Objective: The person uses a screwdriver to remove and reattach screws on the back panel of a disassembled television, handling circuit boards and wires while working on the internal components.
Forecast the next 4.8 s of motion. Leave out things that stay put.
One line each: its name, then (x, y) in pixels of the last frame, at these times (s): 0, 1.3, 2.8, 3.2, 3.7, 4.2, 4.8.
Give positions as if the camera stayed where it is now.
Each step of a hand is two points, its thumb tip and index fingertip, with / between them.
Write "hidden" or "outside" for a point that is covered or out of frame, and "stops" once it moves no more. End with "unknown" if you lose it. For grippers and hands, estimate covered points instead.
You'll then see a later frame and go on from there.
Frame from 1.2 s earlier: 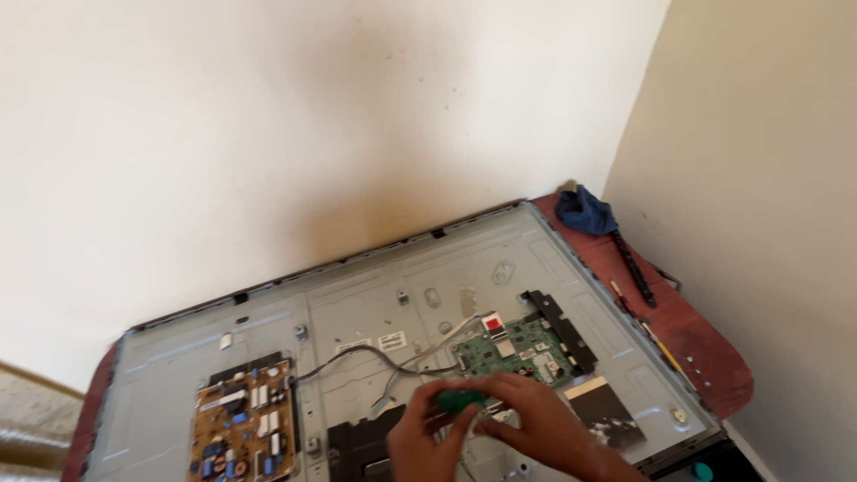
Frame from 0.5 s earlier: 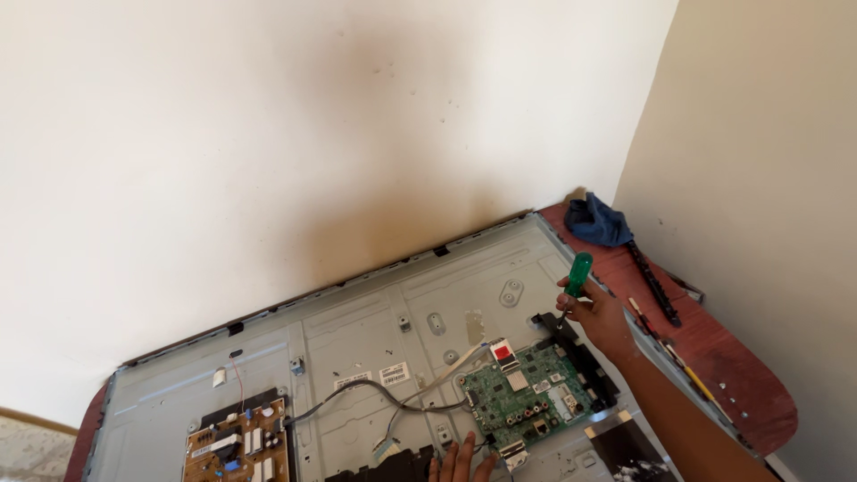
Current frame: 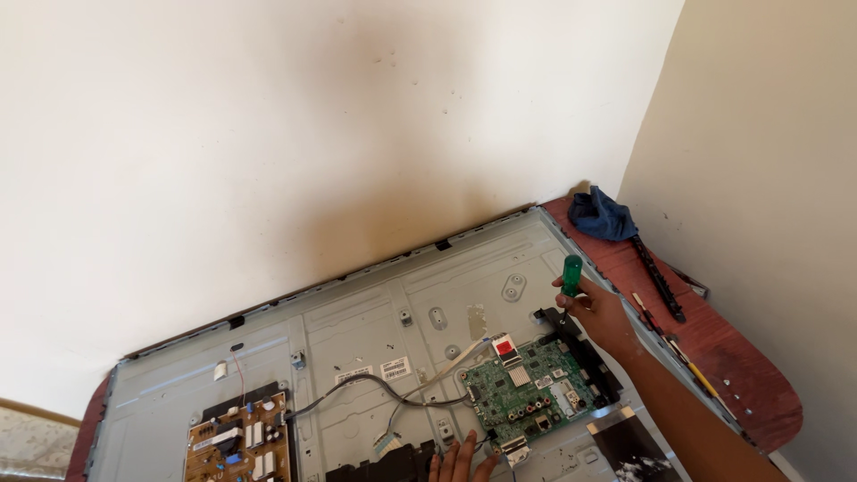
green-handled screwdriver: (569, 284) (576, 288) (594, 276) (578, 275) (586, 271) (587, 274) (584, 278)
left hand: (497, 466)/(494, 453) (588, 269)/(607, 254) (610, 269)/(612, 247) (600, 267)/(588, 250) (604, 266)/(600, 246) (603, 269)/(603, 255) (612, 268)/(600, 250)
right hand: (558, 299)/(558, 285) (567, 302)/(570, 273) (578, 293)/(576, 277) (571, 298)/(569, 283) (577, 295)/(576, 281) (578, 296)/(577, 282) (575, 290)/(580, 267)

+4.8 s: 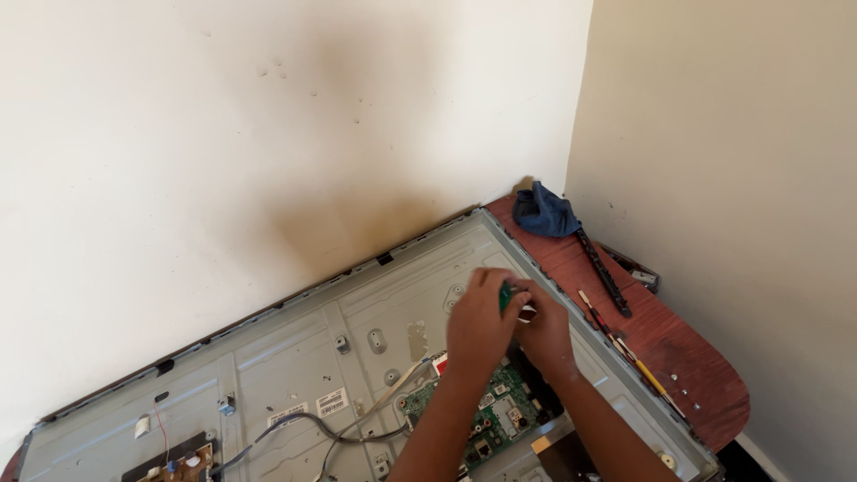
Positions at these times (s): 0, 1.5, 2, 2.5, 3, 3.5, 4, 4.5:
green-handled screwdriver: (506, 301) (512, 302) (496, 295) (409, 426) outside outside outside outside
left hand: (526, 292)/(514, 272) (513, 303)/(522, 277) (506, 298)/(502, 279) (394, 427)/(389, 401) outside/(320, 463) outside outside outside
right hand: (504, 311)/(508, 284) (514, 319)/(499, 302) (515, 320)/(500, 292) (500, 338)/(502, 335) (575, 322)/(572, 316) (698, 388)/(697, 379) (511, 409)/(530, 405) (512, 386)/(531, 383)

